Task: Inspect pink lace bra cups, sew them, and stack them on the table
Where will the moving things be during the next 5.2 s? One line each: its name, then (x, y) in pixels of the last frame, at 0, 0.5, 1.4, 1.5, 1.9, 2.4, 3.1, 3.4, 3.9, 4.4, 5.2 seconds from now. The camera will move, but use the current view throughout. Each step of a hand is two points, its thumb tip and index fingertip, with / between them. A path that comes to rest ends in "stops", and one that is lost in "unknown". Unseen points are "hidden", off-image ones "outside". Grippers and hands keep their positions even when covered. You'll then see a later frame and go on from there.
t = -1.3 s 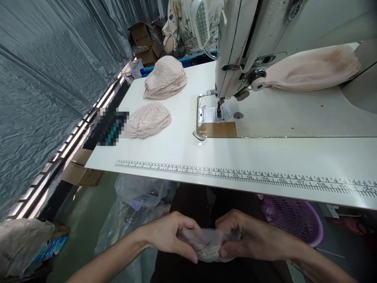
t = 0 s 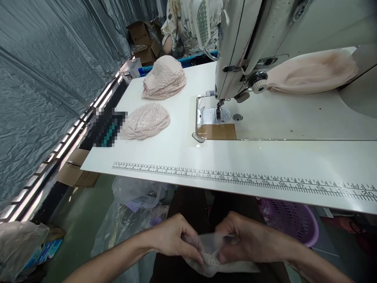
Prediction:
pink lace bra cup: (213, 255) (204, 240) (207, 244) (203, 245) (200, 251) (205, 258) (208, 255) (209, 254) (203, 251) stops
left hand: (208, 266)/(204, 261) (197, 255)/(193, 251) (198, 270)/(189, 264) (197, 268)/(189, 263) (195, 274)/(189, 271) outside outside/(192, 282) (199, 281)/(187, 282) (197, 275)/(189, 272) (195, 276)/(184, 277) (194, 274)/(188, 274)
right hand: (222, 265)/(226, 261) (224, 255)/(215, 241) (227, 239)/(208, 249) (223, 239)/(206, 248) (212, 236)/(201, 248) (225, 244)/(205, 250) (222, 241)/(201, 236) (230, 229)/(203, 240) (224, 259)/(207, 213) (220, 248)/(206, 226) (221, 247)/(214, 227)

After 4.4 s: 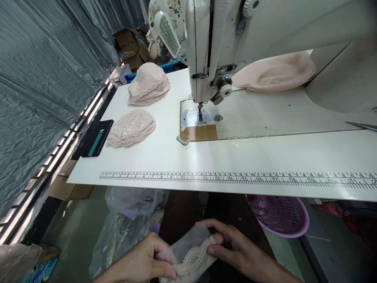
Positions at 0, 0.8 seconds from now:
right hand: (206, 247)/(195, 227) (209, 246)/(203, 227)

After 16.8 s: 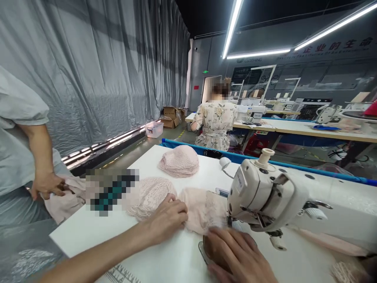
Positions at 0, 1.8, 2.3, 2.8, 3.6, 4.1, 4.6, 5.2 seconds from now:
pink lace bra cup: (203, 210) (155, 202) stops
pink lace bra cup: (350, 272) outside hidden hidden hidden hidden hidden hidden
right hand: (211, 255)/(206, 235) outside unknown

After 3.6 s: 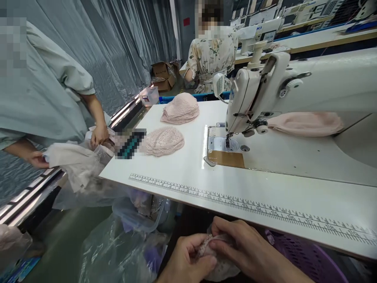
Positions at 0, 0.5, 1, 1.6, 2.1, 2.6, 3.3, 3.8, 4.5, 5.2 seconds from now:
pink lace bra cup: (217, 258) (208, 252) (207, 281) (208, 275) (222, 276) (229, 274) (224, 269) (231, 276) (232, 268) (227, 269)
left hand: (220, 259)/(227, 249) (207, 244)/(216, 243) outside (185, 269)/(188, 282) (206, 277)/(202, 277) outside/(206, 281) (206, 279)/(196, 275) outside/(201, 274) (217, 281)/(208, 270) (211, 267)/(203, 266)
right hand: (213, 239)/(217, 244) (206, 237)/(213, 245) outside outside outside outside outside/(232, 282) outside/(227, 282) outside/(231, 280) (218, 278)/outside

